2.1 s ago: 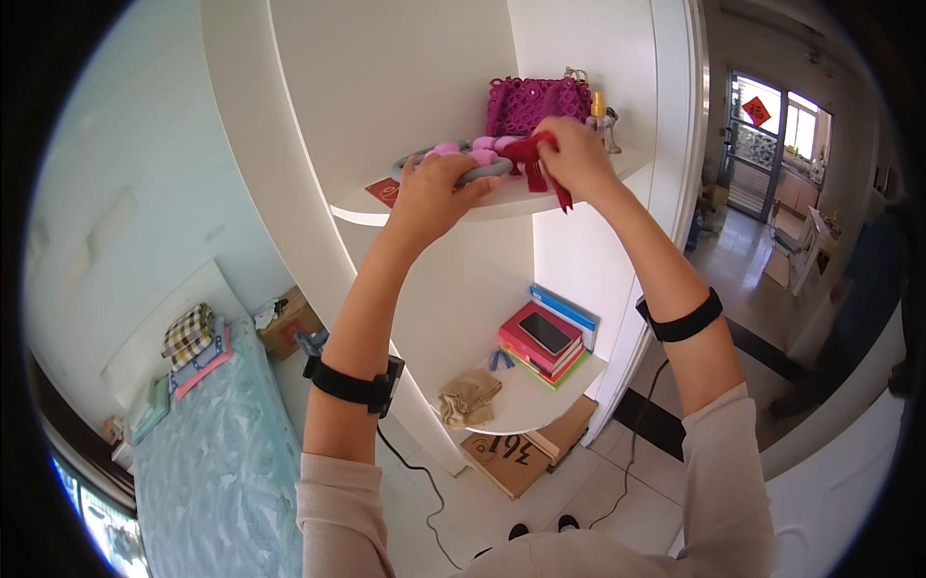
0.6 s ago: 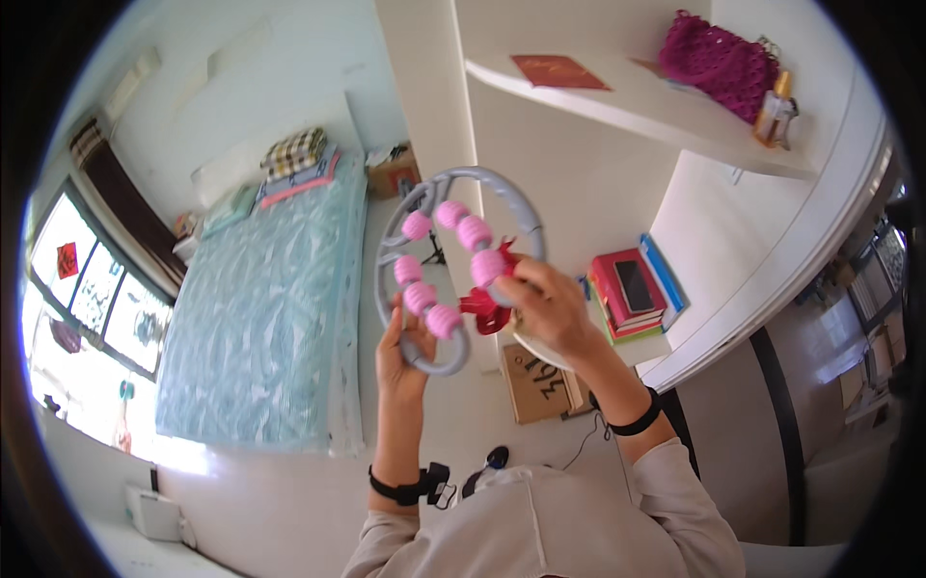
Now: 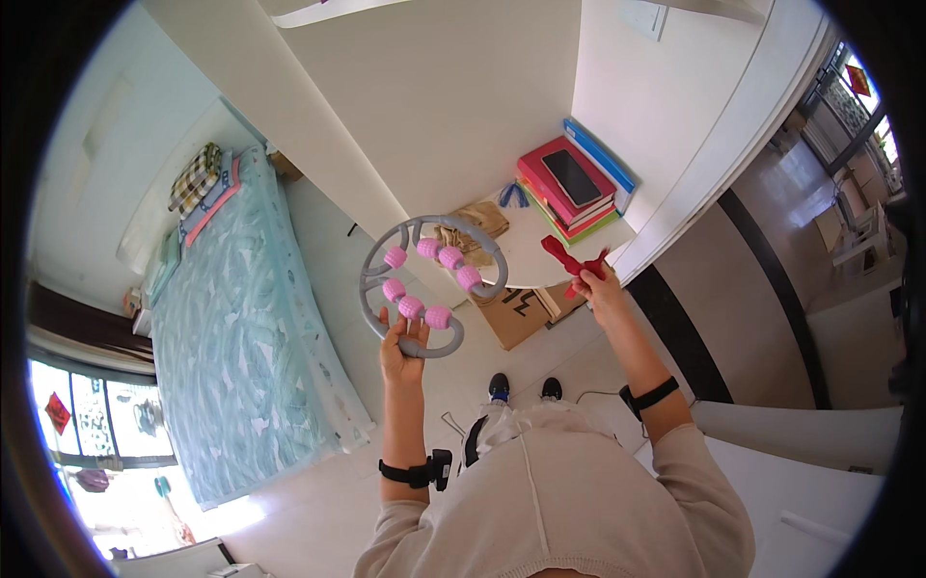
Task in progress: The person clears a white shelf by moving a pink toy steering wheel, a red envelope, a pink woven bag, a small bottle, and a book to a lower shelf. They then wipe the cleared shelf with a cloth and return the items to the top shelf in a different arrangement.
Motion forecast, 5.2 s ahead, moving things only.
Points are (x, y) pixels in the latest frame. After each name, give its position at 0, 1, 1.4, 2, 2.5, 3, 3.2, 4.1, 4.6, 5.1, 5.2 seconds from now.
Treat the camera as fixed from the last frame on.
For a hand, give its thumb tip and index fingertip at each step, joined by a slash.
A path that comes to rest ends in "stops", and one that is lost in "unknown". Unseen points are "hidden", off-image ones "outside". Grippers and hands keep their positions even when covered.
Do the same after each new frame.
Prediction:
gray ring massager with pink rollers: (430, 282) (508, 241) (531, 235) (515, 237) stops
red ribbon: (579, 266) (536, 240) (558, 236) (543, 238) stops
red envelope with gold design: outside outside outside outside (298, 28) (510, 239) (569, 205) (536, 218) (557, 204) stops
small bottle with yellow cap: outside outside outside outside outside outside outside outside outside (710, 123) (632, 181)
left hand: (401, 321)/(384, 305) (472, 247)/(468, 251) (506, 257)/(487, 240) (329, 27)/(330, 22) (314, 42)/(349, 28) (497, 245)/(507, 250) (533, 254)/(534, 254) (547, 247)/(538, 235) (700, 118)/(700, 92) (662, 188)/(651, 139) (629, 226)/(620, 181)
right hand: (582, 268)/(581, 262) (549, 264)/(555, 251) (552, 261)/(558, 242) outside (400, 91)/(358, 67) (549, 266)/(530, 241) (590, 230)/(575, 206) (557, 235)/(555, 208) outside (663, 146)/(713, 92) (618, 214)/(649, 151)

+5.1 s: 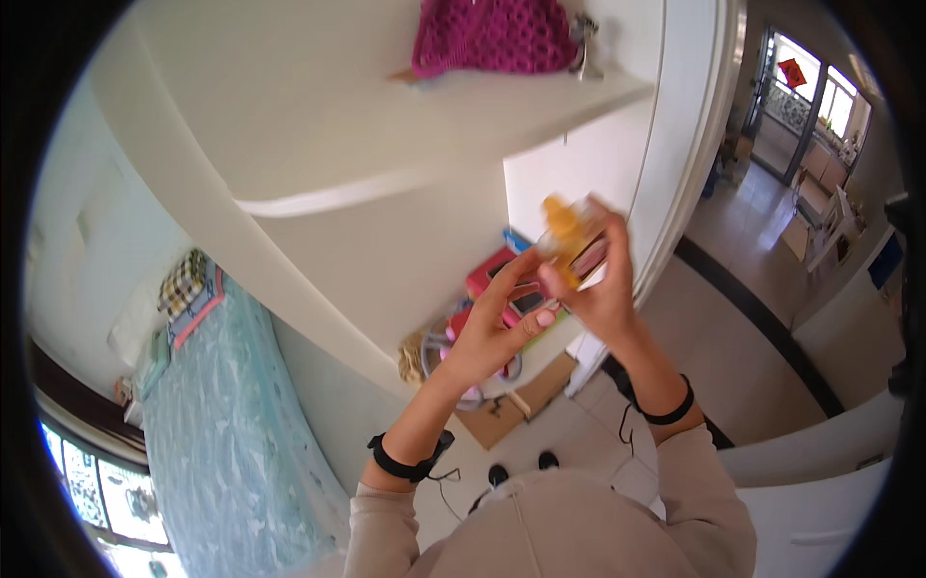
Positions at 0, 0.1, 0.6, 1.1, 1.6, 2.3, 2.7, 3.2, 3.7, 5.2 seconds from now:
small bottle with yellow cap: (570, 243) (525, 305) (534, 346) stops
magenta woven bag: (493, 35) (493, 35) (493, 35) (493, 35) (493, 35) (491, 24) outside (541, 45) (547, 312) (461, 323)
left hand: (548, 309)/(538, 260) (539, 340)/(527, 299) (523, 397)/(510, 367) (529, 396)/(518, 371) (544, 301)/(551, 250) (571, 239)/(581, 171) (502, 240)/(501, 166) (482, 313)/(500, 210) (469, 326)/(511, 307) (473, 336)/(477, 298)
right hand: (542, 270)/(579, 202) (526, 332)/(541, 270) (531, 359)/(539, 348) (538, 359)/(548, 338) (566, 273)/(555, 259) (511, 9)/outside outside (725, 13)/outside (619, 335)/(652, 322) (497, 307)/(482, 285)

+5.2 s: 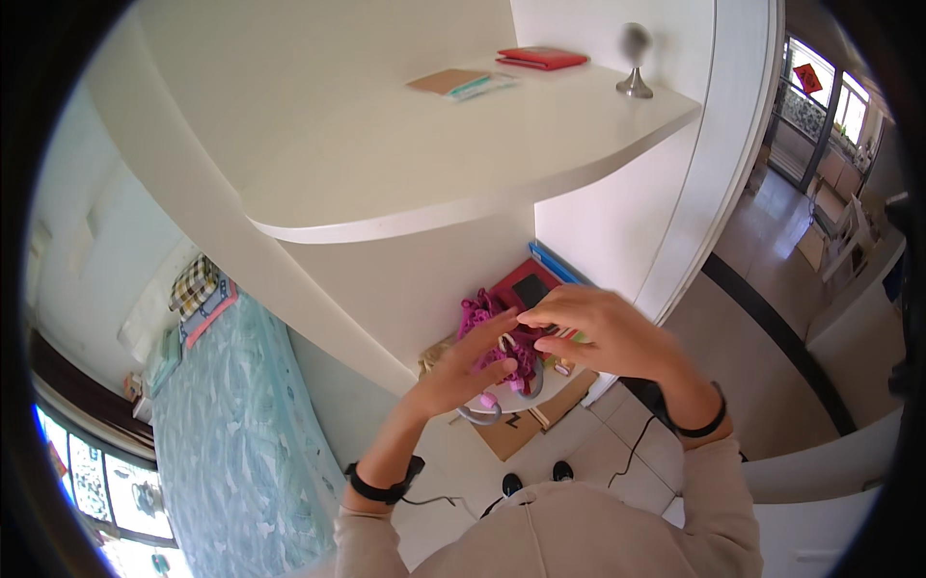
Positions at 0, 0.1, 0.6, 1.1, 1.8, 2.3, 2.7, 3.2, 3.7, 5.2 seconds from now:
white and teal packet: (482, 87) (482, 87) (469, 87) (407, 59) (311, 133) (338, 136) (344, 130) (347, 123) (334, 122) (537, 300)
brown and white card: (444, 81) (444, 81) (444, 81) (444, 81) (444, 81) (433, 84) (438, 88) (439, 75) (411, 33) (538, 305)
left hand: (511, 365)/(514, 324) (517, 343)/(530, 287) (519, 277)/(547, 227) (334, 68)/(405, 77) (278, 117)/(307, 109) (296, 113)/(326, 113) (309, 115)/(333, 113) (319, 110)/(343, 112) (314, 108)/(340, 107) (551, 355)/(524, 337)
right hand: (541, 340)/(525, 316) (555, 290)/(537, 269) (502, 70)/(495, 71) (499, 68)/(478, 49) (434, 104)/(461, 89) (461, 95)/(480, 88) (479, 94)/(480, 92) (470, 78)/(461, 73) (455, 26)/(458, 31) (552, 295)/(561, 282)

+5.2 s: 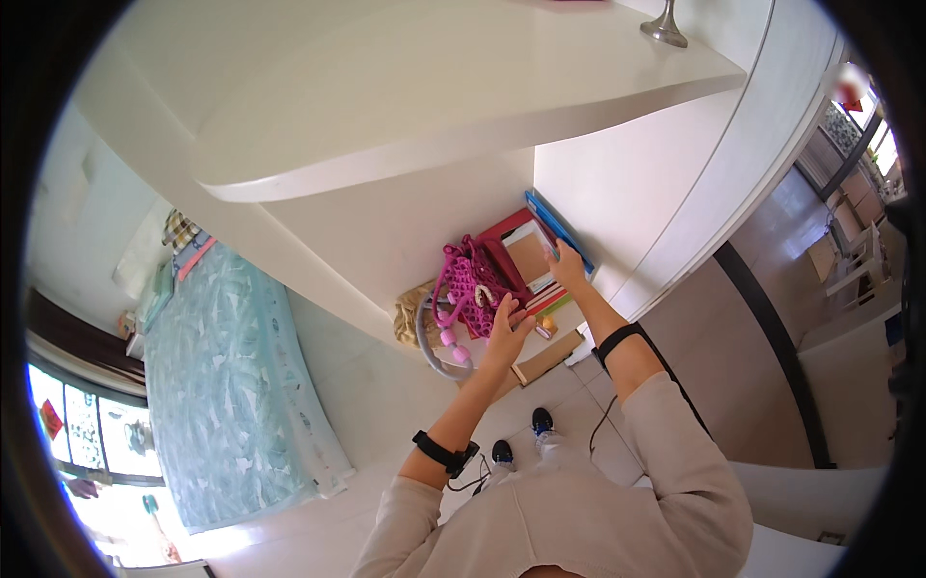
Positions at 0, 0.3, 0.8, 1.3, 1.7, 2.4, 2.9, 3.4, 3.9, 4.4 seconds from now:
red booklet with gold emblem: outside outside outside outside outside (450, 142) (466, 344) (543, 270) (530, 240) (530, 240)
small metal flower ornament: (666, 20) (666, 20) (666, 20) (666, 20) (666, 20) (666, 20) (666, 20) (666, 20) (666, 20) (647, 3)
left hand: (533, 317)/(507, 292) (549, 305)/(554, 254) (545, 53)/outside (385, 30)/outside (382, 31)/outside (382, 327)/(335, 269) (457, 346)/(427, 316) (532, 322)/(493, 290) (633, 285)/(652, 210) (680, 252)/(685, 166)
right hand: (545, 250)/(556, 236) (549, 247)/(543, 217) outside (586, 13)/(570, 6) outside (489, 256)/(450, 85) (475, 384)/(472, 346) (551, 273)/(556, 263) (650, 220)/(641, 212) (650, 15)/outside

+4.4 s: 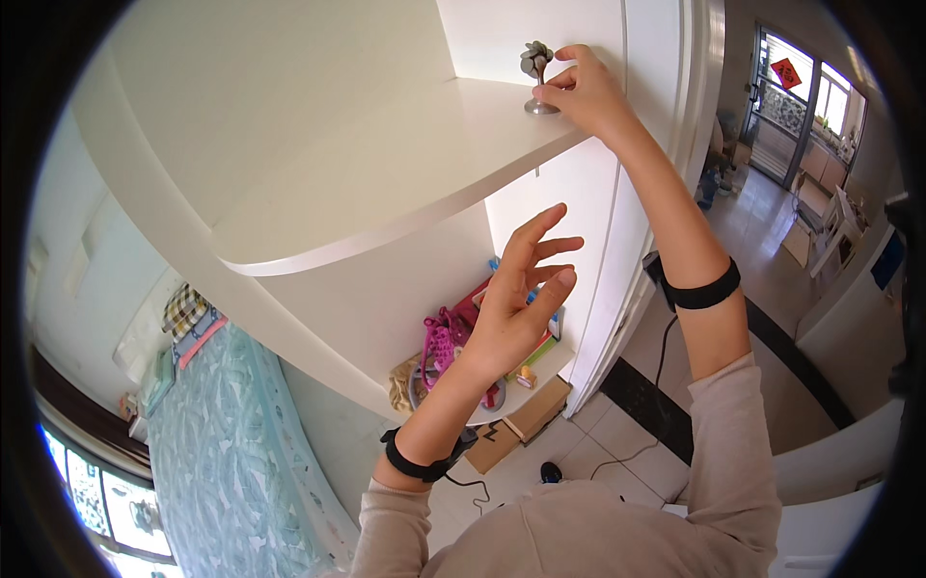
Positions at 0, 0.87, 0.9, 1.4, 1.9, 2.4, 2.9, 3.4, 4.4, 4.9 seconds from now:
gray ring massager with pink rollers: (433, 381) (433, 381) (433, 381) (433, 381) (433, 381) (433, 381) (433, 381) (449, 392) (439, 390) (439, 390)
small metal flower ornament: (538, 78) (640, 224) (635, 239) (569, 354) (550, 362) stops
tan cloth: (401, 386) (401, 386) (401, 386) (401, 386) (401, 386) (401, 386) (410, 380) (399, 380) (415, 397) (574, 87)
left hand: (568, 273)/(560, 209) (527, 344)/(524, 305) (521, 352)/(518, 315) (525, 408)/(523, 382) (509, 427)/(503, 403) (468, 408)/(466, 394) (414, 393)/(397, 386) (392, 386)/(393, 386) (405, 456)/(413, 408) (317, 219)/(301, 136)
right hand: (536, 91)/(559, 60) (636, 227)/(648, 183) (631, 246)/(645, 204) (569, 358)/(578, 337) (549, 365)/(550, 346) (555, 369)/(559, 344) (531, 391)/(525, 377) (452, 441)/(457, 429) (416, 433)/(423, 396) (537, 138)/(565, 19)

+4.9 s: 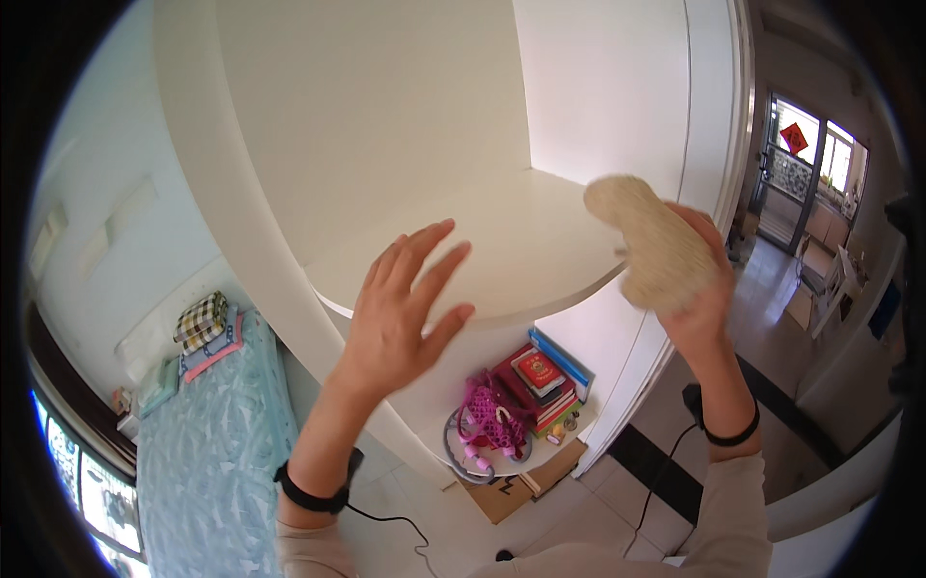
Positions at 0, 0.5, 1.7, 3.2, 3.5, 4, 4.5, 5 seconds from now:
tan cloth: (651, 246) (600, 230) (489, 217) (333, 279) (424, 291) (515, 279) (450, 320) (620, 244)
left hand: (464, 308)/(465, 245) (461, 295)/(443, 248) (424, 278)/(408, 231) (282, 211)/(303, 198) (358, 259)/(371, 236) (375, 274)/(374, 248) (365, 268)/(368, 240) (383, 330)/(358, 274)
right hand: (626, 276)/(658, 208) (571, 234)/(584, 227) (469, 239)/(467, 226) (342, 307)/(323, 286) (467, 310)/(428, 279) (548, 314)/(520, 268) (454, 355)/(423, 335) (622, 273)/(618, 250)

